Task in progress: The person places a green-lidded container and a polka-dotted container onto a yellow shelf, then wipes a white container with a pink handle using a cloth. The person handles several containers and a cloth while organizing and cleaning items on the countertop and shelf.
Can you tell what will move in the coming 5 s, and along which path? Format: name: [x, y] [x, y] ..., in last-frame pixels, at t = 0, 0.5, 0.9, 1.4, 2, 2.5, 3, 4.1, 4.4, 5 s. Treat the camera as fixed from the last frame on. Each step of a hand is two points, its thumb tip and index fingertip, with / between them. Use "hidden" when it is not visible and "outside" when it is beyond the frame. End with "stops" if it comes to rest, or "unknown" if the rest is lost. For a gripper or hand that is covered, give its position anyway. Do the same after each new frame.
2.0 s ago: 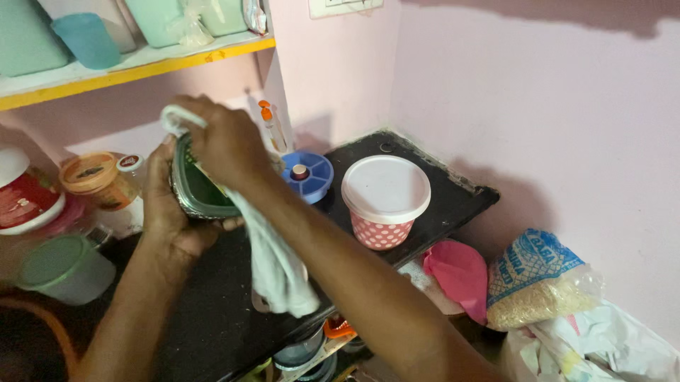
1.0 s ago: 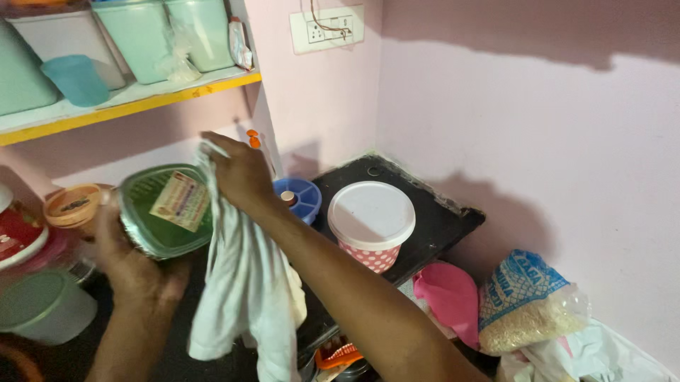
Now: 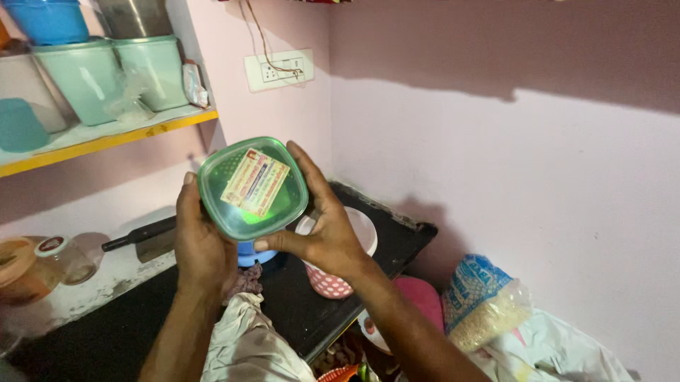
green-lidded silver container: [252, 188] [370, 150] [569, 156] hidden hidden hidden hidden hidden hidden hidden
left hand: [184, 177]/[228, 159] [342, 175]/[323, 102] [530, 218]/[526, 89] unknown
right hand: [255, 253]/[289, 143] [361, 218]/[421, 110] [607, 201]/[632, 108] unknown

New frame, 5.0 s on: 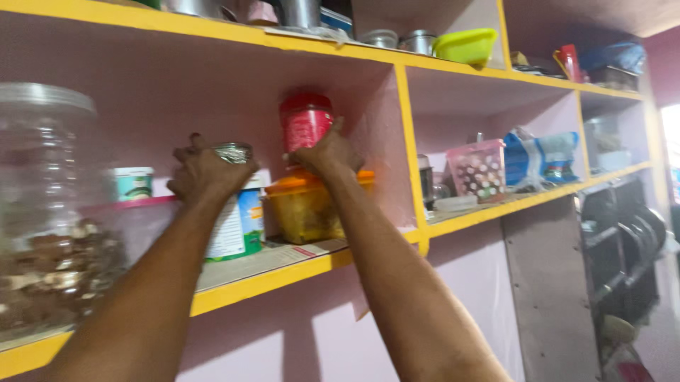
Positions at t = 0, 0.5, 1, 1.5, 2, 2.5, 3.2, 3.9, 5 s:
green-lidded silver container: [228, 156] [195, 135] [214, 117] [241, 119] [264, 145] [221, 177] [180, 207] [267, 155] outside
red jar: [307, 126] [286, 128] [251, 149] [210, 146] stops
large clear jar of nuts: [48, 212] [48, 212] [48, 212] [48, 212] [48, 212] [48, 212] [43, 194] [149, 189] [195, 184]
left hand: [258, 164]/[192, 136] [218, 141]/[145, 133] [237, 125]/[151, 85] [257, 123]/[191, 89] [253, 133]/[231, 127] [171, 175]/[114, 117] [121, 254]/outside [191, 239]/[73, 150] outside
right hand: [287, 159]/[348, 113] [271, 156]/[295, 135] [231, 185]/[259, 155] [281, 149]/[294, 113] [259, 162]/[298, 117] [211, 191]/[255, 144] [151, 225]/[217, 173] [227, 171]/[313, 124] outside/[21, 32]

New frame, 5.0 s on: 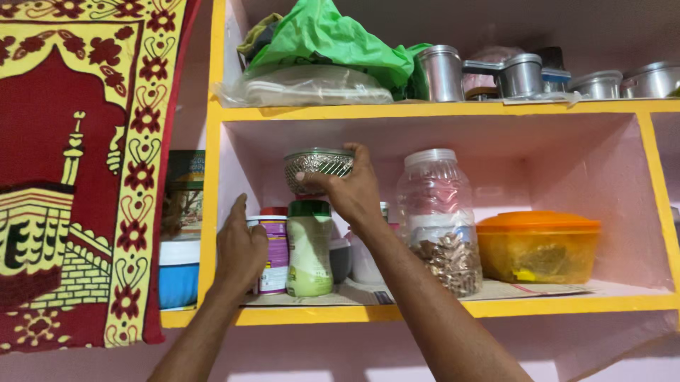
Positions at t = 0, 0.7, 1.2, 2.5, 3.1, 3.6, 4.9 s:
green-lidded silver container: [319, 170] [273, 195] [278, 200] [282, 203] [283, 217] [297, 215] [295, 223]
light green bottle with green cap: [310, 248] [310, 248] [310, 248] [339, 254] [316, 266] [322, 254] [342, 259]
purple and white tub: [270, 255] [278, 260] [273, 274] [273, 274] [273, 274] [273, 274] [280, 271]
left hand: [255, 228]/[239, 195] [272, 237]/[250, 189] [279, 212]/[274, 177] [291, 216]/[280, 183] [278, 227]/[271, 188] [291, 231]/[275, 187] [286, 271]/[276, 231]
right hand: [303, 178]/[345, 147] [266, 202]/[310, 173] [283, 210]/[299, 175] [314, 253]/[365, 195] [291, 277]/[349, 212] [294, 280]/[346, 212] [328, 274]/[374, 212]

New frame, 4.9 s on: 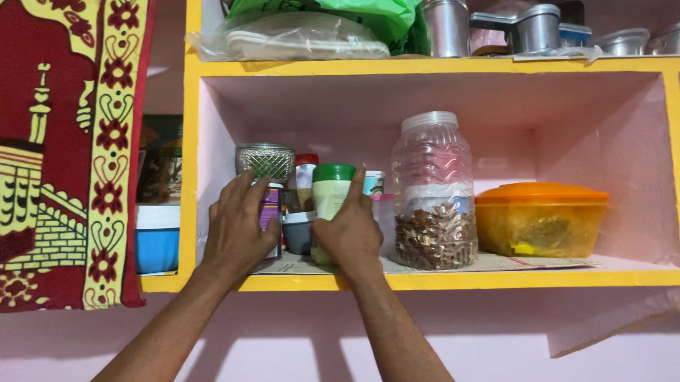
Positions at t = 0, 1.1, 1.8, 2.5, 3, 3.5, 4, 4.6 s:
large clear jar of nuts: [433, 191] [454, 196] [399, 193] [363, 192] [366, 193] [357, 197] [409, 198] [392, 193]
light green bottle with green cap: [334, 212] [327, 220] [298, 209] [301, 215] [308, 215] [302, 217] [312, 221] [312, 221]
purple and white tub: [266, 221] [281, 229] stops
left hand: [274, 221]/[264, 179] [311, 217]/[315, 185] [341, 221]/[343, 194] [307, 226]/[303, 178] [316, 239]/[297, 182] [310, 245]/[292, 183] [376, 250]/[372, 212] [345, 241]/[353, 215]
right hand: [318, 226]/[370, 165] [415, 206]/[485, 148] [359, 229]/[442, 172] [327, 253]/[400, 182] [331, 255]/[393, 181] [342, 247]/[411, 188] [384, 245]/[460, 194] [369, 257]/[427, 194]

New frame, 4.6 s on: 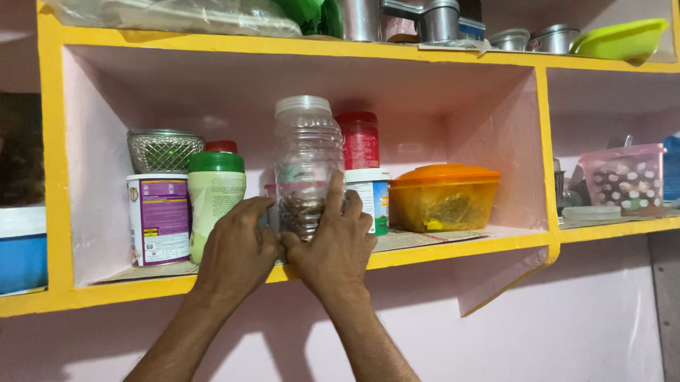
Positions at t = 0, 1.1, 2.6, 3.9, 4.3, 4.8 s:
pink polka-dot container with white lid: hidden hidden hidden [349, 251] [496, 155] [486, 108]
large clear jar of nuts: [308, 175] [290, 176] hidden hidden [305, 170] [305, 170]
light green bottle with green cap: [216, 205] [220, 204] hidden [244, 200] stops
left hand: [260, 229]/[268, 200] [231, 239]/[232, 204] unknown
right hand: [288, 244]/[343, 173] [248, 253]/[305, 175] unknown

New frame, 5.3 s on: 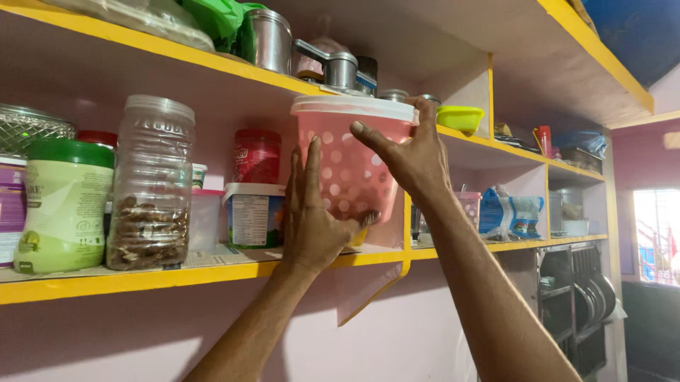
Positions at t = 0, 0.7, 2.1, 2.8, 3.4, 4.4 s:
pink polka-dot container with white lid: [351, 159] [347, 186] [235, 201] hidden hidden hidden
left hand: [378, 221]/[314, 140] [336, 245]/[289, 179] [168, 241]/[142, 193] unknown
right hand: [357, 131]/[408, 104] [357, 156]/[400, 136] [273, 175]/[309, 149] unknown

